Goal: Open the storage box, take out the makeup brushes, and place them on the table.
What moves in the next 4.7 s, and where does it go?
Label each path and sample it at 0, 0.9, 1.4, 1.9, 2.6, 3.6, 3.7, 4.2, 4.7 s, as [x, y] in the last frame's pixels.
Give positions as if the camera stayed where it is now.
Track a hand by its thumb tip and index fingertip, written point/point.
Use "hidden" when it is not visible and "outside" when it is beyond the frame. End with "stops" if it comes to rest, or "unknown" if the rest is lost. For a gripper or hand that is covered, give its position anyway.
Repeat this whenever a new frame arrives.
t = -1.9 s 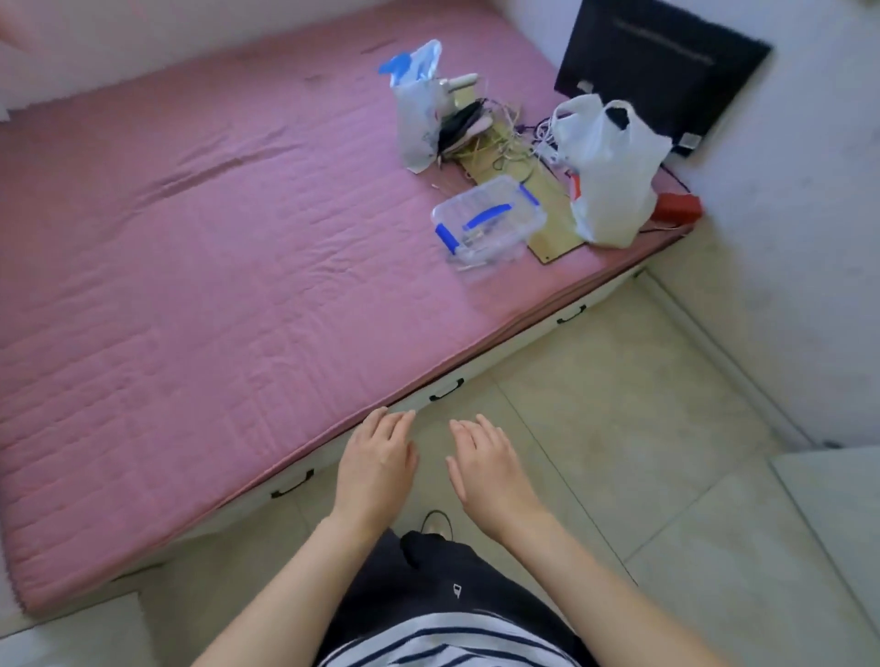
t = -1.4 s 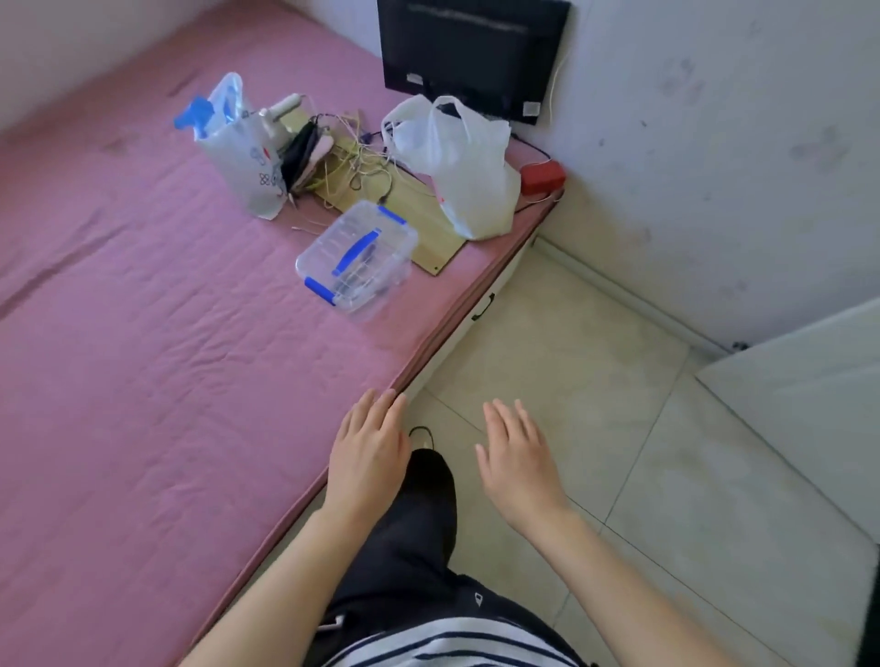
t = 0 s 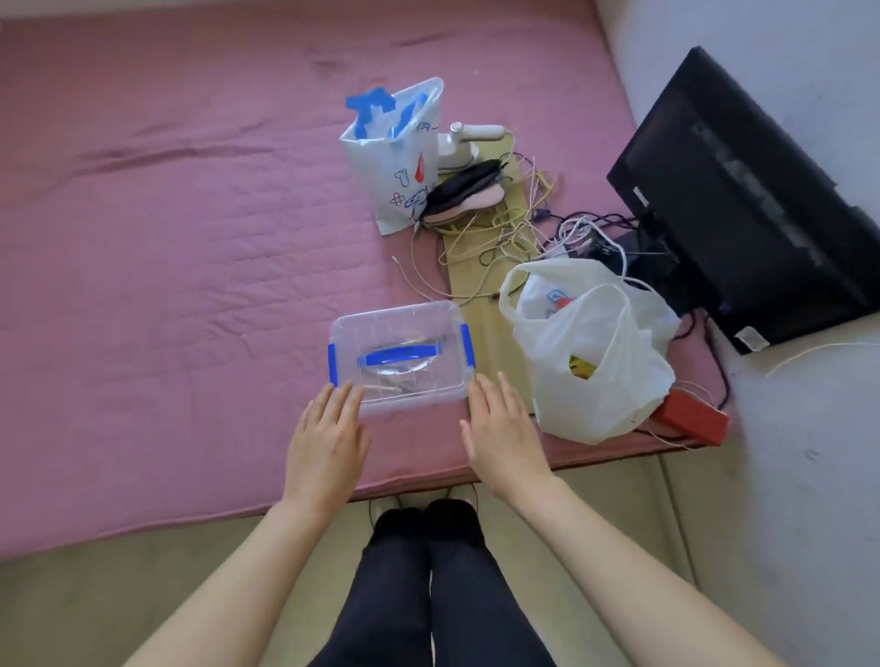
clear lid with blue handle: [400, 353] [400, 353] [400, 353] [400, 353] [401, 355] [401, 334] [398, 319] [385, 248] [387, 272]
left hand: [352, 435]/[352, 396] [336, 362]/[329, 357] [331, 363]/[331, 361] [320, 375]/[333, 383] [388, 374]/[386, 347] [395, 344]/[393, 328] [390, 327]/[389, 313] [378, 250]/[378, 244] [381, 273]/[382, 268]
right hand: [464, 416]/[474, 375] [462, 348]/[468, 321] [471, 351]/[466, 318] [480, 355]/[480, 324] [420, 361]/[418, 336] [420, 348]/[414, 330] [420, 335]/[412, 314] [396, 250]/[397, 242] [398, 273]/[400, 263]

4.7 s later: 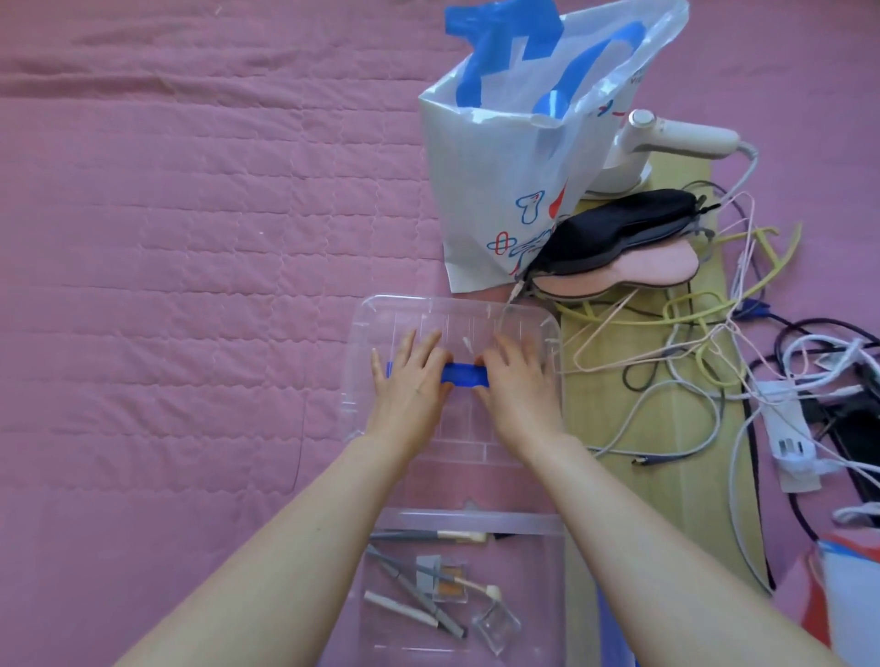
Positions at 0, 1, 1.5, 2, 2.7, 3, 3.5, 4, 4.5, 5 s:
gray cosmetic pencil: [417, 594] [417, 594] [417, 594] [417, 594] [417, 594] [417, 594] [417, 594] [417, 594] [449, 587] [440, 535]
white cosmetic pencil: [401, 609] [401, 609] [401, 609] [401, 609] [401, 609] [401, 609] [401, 609] [401, 609] [401, 609] [434, 646]
black lipstick tube: [518, 529] [518, 529] [518, 529] [518, 529] [518, 529] [518, 529] [518, 529] [499, 552] [479, 576] [457, 602]
orange eyeshadow in clear case: [448, 582] [448, 582] [448, 582] [448, 582] [433, 578] [426, 576] [413, 572] hidden hidden hidden
small clear square makeup case: [496, 627] [496, 627] [496, 627] [496, 627] [488, 620] [493, 623] [504, 610] hidden hidden hidden
left hand: [444, 377]/[446, 366] [413, 410]/[420, 369] [391, 612]/[406, 586] [430, 614]/[429, 603] [452, 572]/[448, 553] [453, 588]/[454, 576] [422, 580]/[431, 566] [410, 596]/[423, 575] [399, 573]/[416, 552] [408, 564]/[412, 544]
right hand: [476, 385]/[480, 361] [494, 408]/[503, 359] [501, 613]/[502, 559] [499, 644]/[504, 604] [480, 623]/[511, 576] [498, 622]/[505, 592] [503, 629]/[494, 609] [530, 556]/[515, 527] [527, 547]/[516, 523] [470, 618]/[463, 594]

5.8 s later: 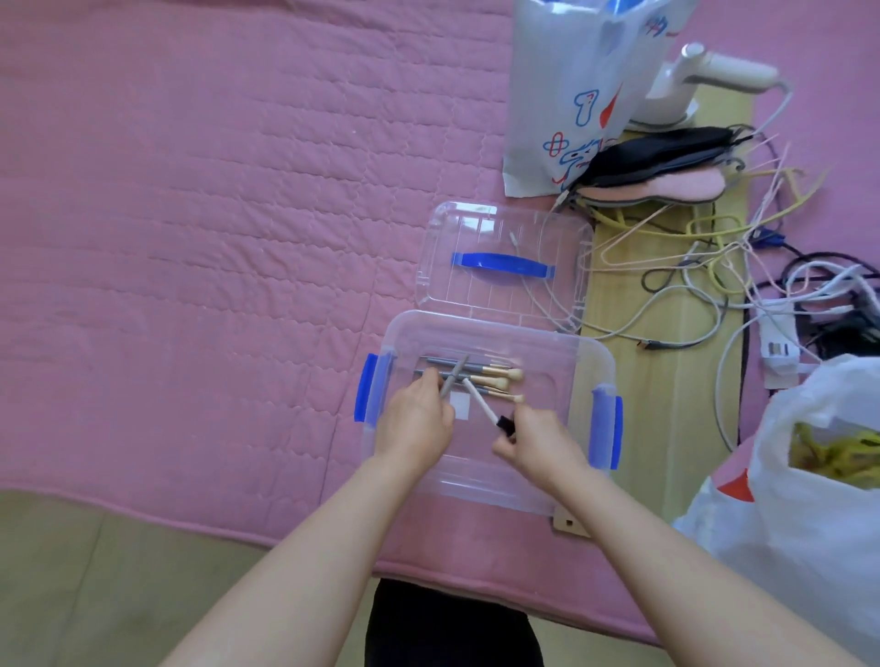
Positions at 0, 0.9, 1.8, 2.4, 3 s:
gray cosmetic pencil: [451, 378] outside hidden hidden hidden
white cosmetic pencil: [483, 404] outside hidden hidden hidden
black lipstick tube: [507, 426] outside hidden hidden hidden
left hand: [437, 397]/[437, 392] outside unknown
right hand: [506, 439]/[517, 439] outside unknown

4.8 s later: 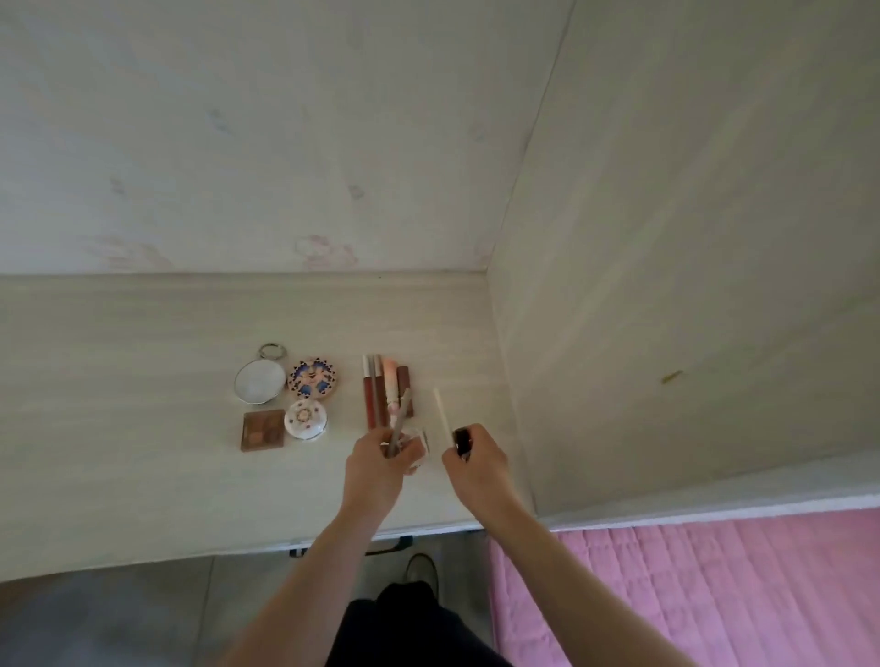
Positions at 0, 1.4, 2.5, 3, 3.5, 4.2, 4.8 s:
gray cosmetic pencil: [400, 419] [433, 367] [422, 401] stops
white cosmetic pencil: [444, 418] [455, 384] [466, 382] stops
black lipstick tube: [462, 441] [465, 398] [487, 401] stops
orange eyeshadow in clear case: [414, 443] [442, 385] stops
left hand: [422, 442]/[414, 446] [436, 377]/[425, 383] [417, 397]/[410, 384] [407, 404]/[411, 402] [405, 434]/[409, 411] [406, 545]/[441, 508] outside
right hand: [450, 448]/[450, 441] [462, 404]/[468, 396] [429, 417]/[448, 400] [433, 416]/[451, 400] [451, 428]/[459, 412] [449, 569]/[483, 529] outside

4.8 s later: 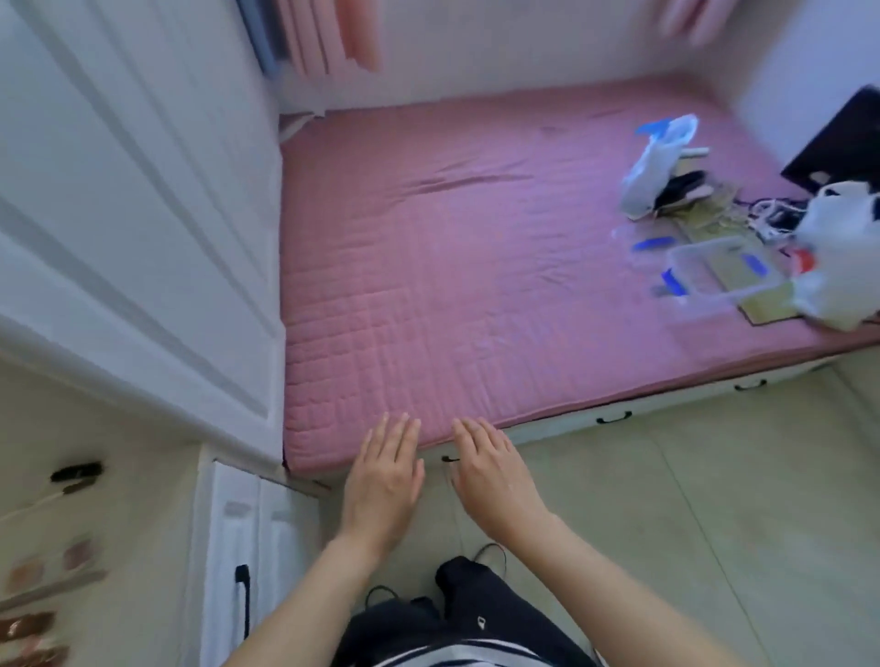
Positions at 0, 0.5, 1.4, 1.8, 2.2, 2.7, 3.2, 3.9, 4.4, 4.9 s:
thin gray makeup brushes: hidden hidden [685, 294] [685, 294] [685, 294] [685, 294] [685, 294] [685, 294] [689, 292] [694, 312]
left hand: [418, 467]/[413, 425] [650, 449]/[655, 409] outside outside outside outside [826, 260]/[813, 248] [720, 266]/[713, 265] [685, 288]/[681, 287] [678, 297]/[678, 295]
right hand: [456, 456]/[457, 414] [680, 458]/[702, 427] outside outside outside outside outside/[874, 236] [755, 268]/[736, 262] [717, 294]/[714, 295] [710, 297]/[703, 297]

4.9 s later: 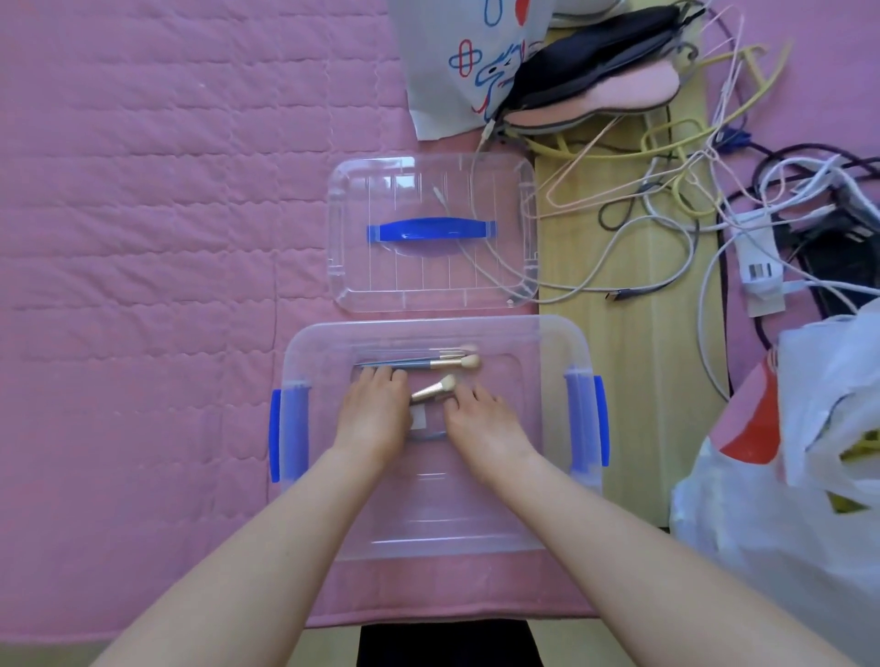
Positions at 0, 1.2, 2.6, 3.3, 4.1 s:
bunch of fluffy gray makeup brushes: [419, 392] [427, 385] [301, 431] hidden hidden
thin gray makeup brushes: [433, 436] [417, 457] [449, 460] hidden hidden
left hand: [394, 402]/[398, 394] [388, 396]/[394, 381] [310, 528]/[318, 522] unknown
right hand: [467, 424]/[460, 411] [451, 438]/[441, 424] [551, 520]/[502, 510] unknown

